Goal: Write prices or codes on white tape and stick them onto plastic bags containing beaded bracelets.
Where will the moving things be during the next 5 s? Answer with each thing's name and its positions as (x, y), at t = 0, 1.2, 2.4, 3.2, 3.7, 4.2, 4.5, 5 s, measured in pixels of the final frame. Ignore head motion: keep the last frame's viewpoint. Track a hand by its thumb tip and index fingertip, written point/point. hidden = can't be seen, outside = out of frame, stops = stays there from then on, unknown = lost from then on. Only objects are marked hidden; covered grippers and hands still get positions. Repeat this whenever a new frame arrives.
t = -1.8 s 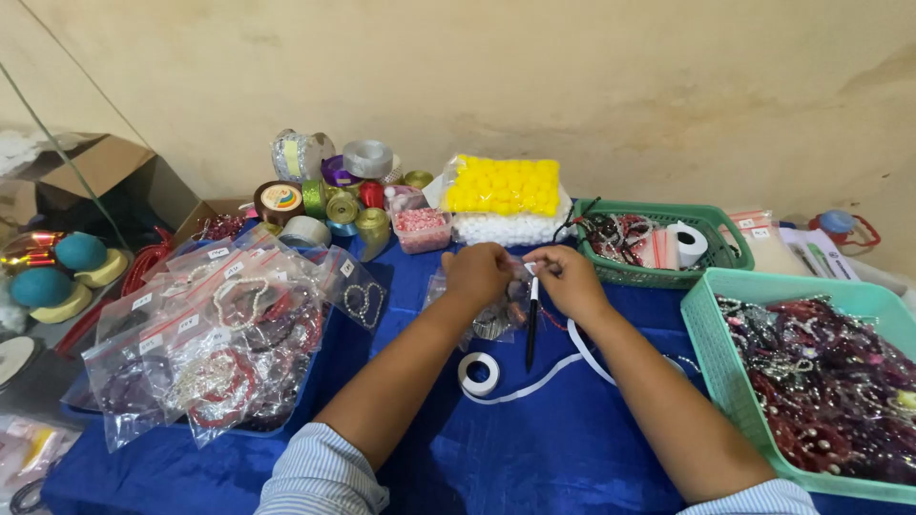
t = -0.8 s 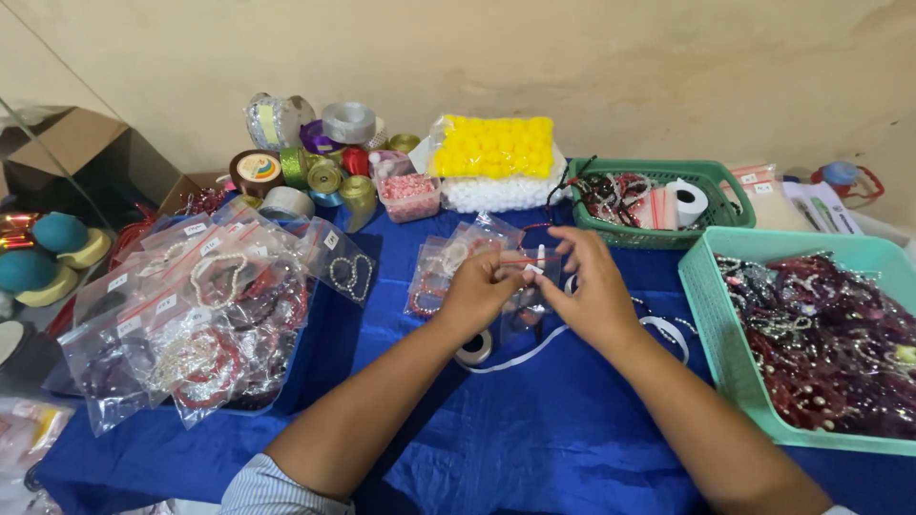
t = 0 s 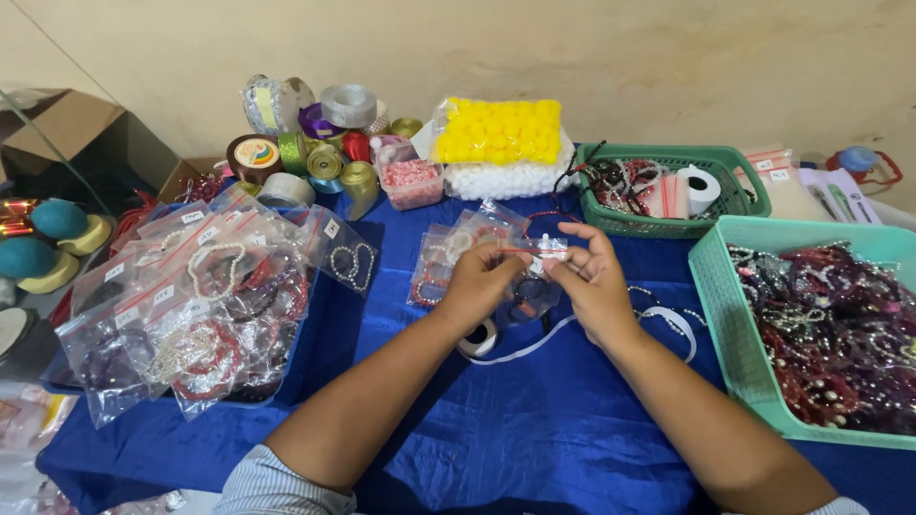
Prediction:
plastic bag with black bead bracelets: (532, 283) (512, 254) (228, 257) stops
black pen with white cap: (547, 292) (547, 292) (547, 292) (547, 292) (545, 273) (624, 295) (596, 336) (610, 331)
small white written label: (538, 265) (507, 229) hidden hidden hidden hidden hidden hidden
left hand: (525, 259)/(529, 262) (505, 265)/(506, 251) (251, 282)/(122, 243) (528, 317)/(496, 238) (526, 373)/(518, 359) (525, 342)/(527, 343) (531, 340)/(530, 334) (531, 339)/(526, 334)
right hand: (548, 263)/(560, 226) (531, 276)/(551, 251) (269, 243)/(252, 201) (529, 275)/(539, 279) (540, 298)/(562, 300) (579, 294)/(582, 288) (556, 343)/(557, 322) (576, 323)/(579, 310)

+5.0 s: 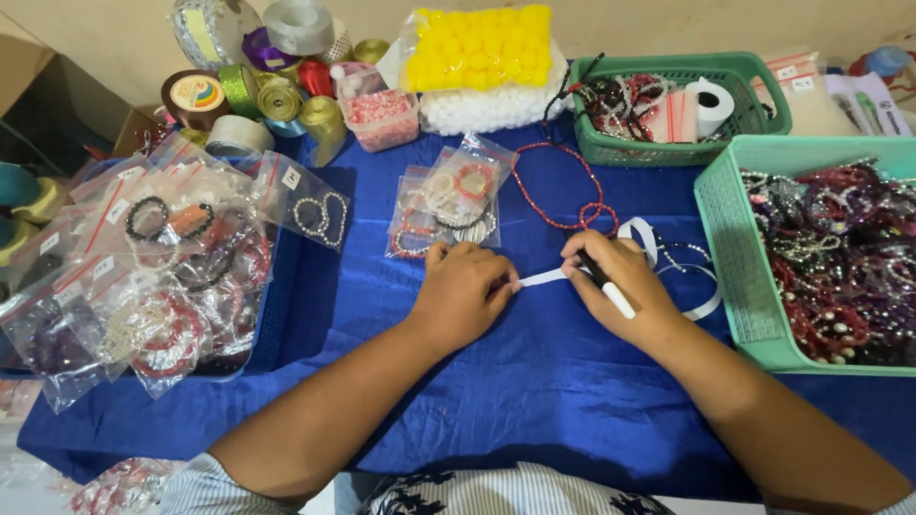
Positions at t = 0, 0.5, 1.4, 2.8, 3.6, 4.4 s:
black pen with white cap: (601, 280) (583, 283) (604, 262) (628, 257) (559, 242) (543, 247)
right hand: (565, 270)/(568, 256) (556, 269)/(547, 251) (555, 281)/(552, 275) (568, 257)/(571, 245) (587, 250)/(581, 226) (527, 298)/(541, 277)

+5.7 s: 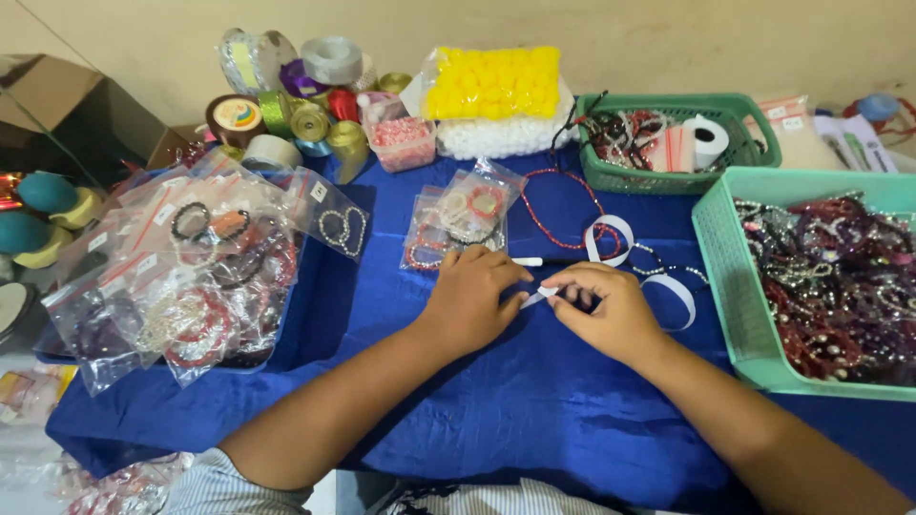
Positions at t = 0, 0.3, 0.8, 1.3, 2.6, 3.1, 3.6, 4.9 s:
plastic bag with red bead bracelet: (487, 197) (487, 197) (487, 197) (480, 181) (532, 264) (539, 286) (540, 294) (543, 299)
small white written label: (548, 292) (538, 253) (522, 194) (516, 194) (554, 221) (558, 259) (552, 267) (554, 276)
left hand: (521, 302)/(525, 281) (507, 250)/(506, 228) (498, 186)/(470, 161) (495, 189)/(463, 165) (507, 205)/(547, 214) (530, 249)/(524, 242) (538, 264)/(540, 241) (546, 275)/(542, 239)
right hand: (554, 303)/(546, 286) (544, 260)/(541, 250) (521, 199)/(520, 193) (517, 202)/(522, 184) (561, 222)/(561, 218) (571, 265)/(559, 251) (564, 273)/(563, 260) (564, 272)/(580, 229)

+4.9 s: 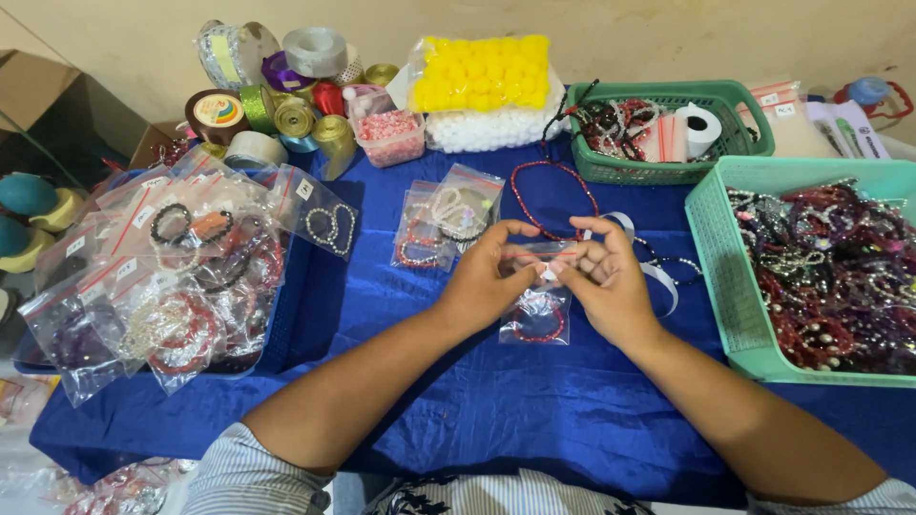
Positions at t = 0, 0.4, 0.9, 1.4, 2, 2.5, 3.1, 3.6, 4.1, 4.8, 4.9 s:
plastic bag with red bead bracelet: (537, 296) (535, 290) (535, 279) (529, 246) (366, 200) (115, 221) (92, 310) stops
black pen with white cap: hidden hidden hidden hidden hidden hidden hidden hidden (561, 259) (597, 230) (601, 237)
small white written label: (548, 272) (546, 263) (545, 251) (538, 218) (355, 161) (90, 183) (79, 270) stops
left hand: (540, 271)/(535, 235) (537, 270)/(530, 230) (533, 263)/(525, 237) (520, 260)/(512, 231) (335, 244)/(293, 196) (94, 247)/outside (222, 239)/(137, 192) (472, 253)/(420, 182) (528, 297)/(529, 260) (520, 302)/(517, 297) (519, 303)/(516, 298)
right hand: (558, 267)/(573, 223) (556, 271)/(573, 223) (554, 273)/(568, 230) (546, 272)/(560, 260) (389, 219)/(381, 188) (144, 173)/(121, 134) (230, 192)/(209, 160) (461, 223)/(444, 204) (558, 268)/(554, 252) (584, 237)/(596, 217) (594, 240)/(603, 222)

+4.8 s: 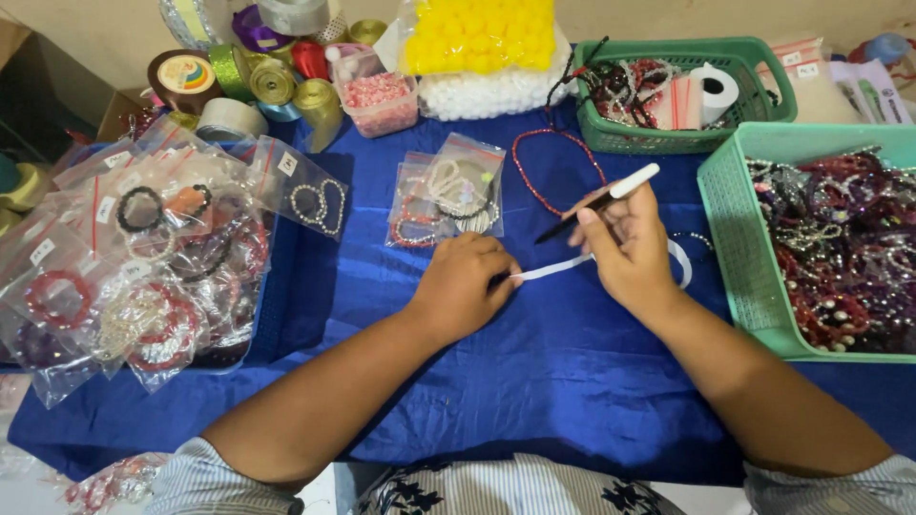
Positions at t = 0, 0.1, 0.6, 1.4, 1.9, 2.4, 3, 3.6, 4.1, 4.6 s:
black pen with white cap: (597, 205) (602, 211) (565, 242) (587, 233) (613, 242) (619, 243) (609, 248) (612, 245) (630, 246) (554, 228)
roll of white label tape: (477, 275) (477, 275) (476, 275) (474, 274) (476, 274) (463, 275) (447, 273) (447, 272) (446, 271) (438, 271)
small white written label: hidden hidden hidden hidden hidden hidden (536, 264) (537, 263) (538, 261) (531, 283)
left hand: (515, 284)/(512, 278) (514, 284)/(511, 279) (518, 280)/(510, 275) (516, 276)/(518, 267) (515, 278)/(515, 267) (509, 269)/(485, 249) (515, 281)/(519, 277) (514, 281)/(519, 278) (515, 278)/(518, 274) (507, 296)/(508, 282)
right hand: (584, 214)/(597, 192) (594, 217)/(604, 197) (532, 276)/(551, 251) (562, 245)/(553, 226) (560, 237)/(554, 227) (562, 254)/(563, 253) (556, 258)/(558, 255) (559, 254)/(561, 253) (564, 245)/(567, 241) (581, 223)/(577, 206)

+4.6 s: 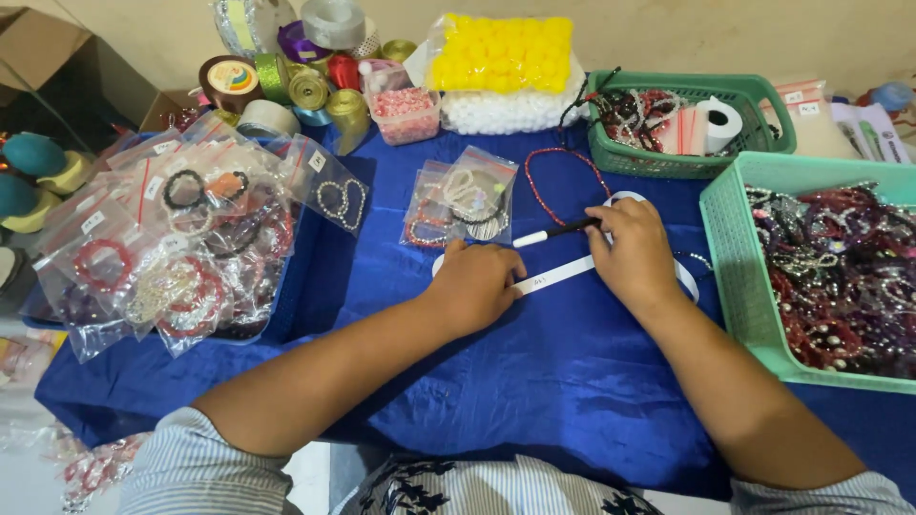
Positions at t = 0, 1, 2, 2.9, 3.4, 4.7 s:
plastic bag with white bead bracelet: (467, 186) (467, 186) (467, 186) (467, 186) (474, 175) (525, 211)
small white written label: (540, 283) (543, 261) (556, 261) (551, 238) (528, 175) (555, 177)
left hand: (516, 295)/(517, 281) (529, 269)/(534, 265) (528, 269)/(543, 260) (501, 208)/(499, 194) (490, 175)/(456, 146) (526, 176)/(527, 170)
right hand: (590, 230)/(588, 213) (543, 272)/(554, 252) (555, 266)/(559, 242) (558, 248)/(556, 235) (528, 173)/(530, 170) (564, 177)/(559, 166)

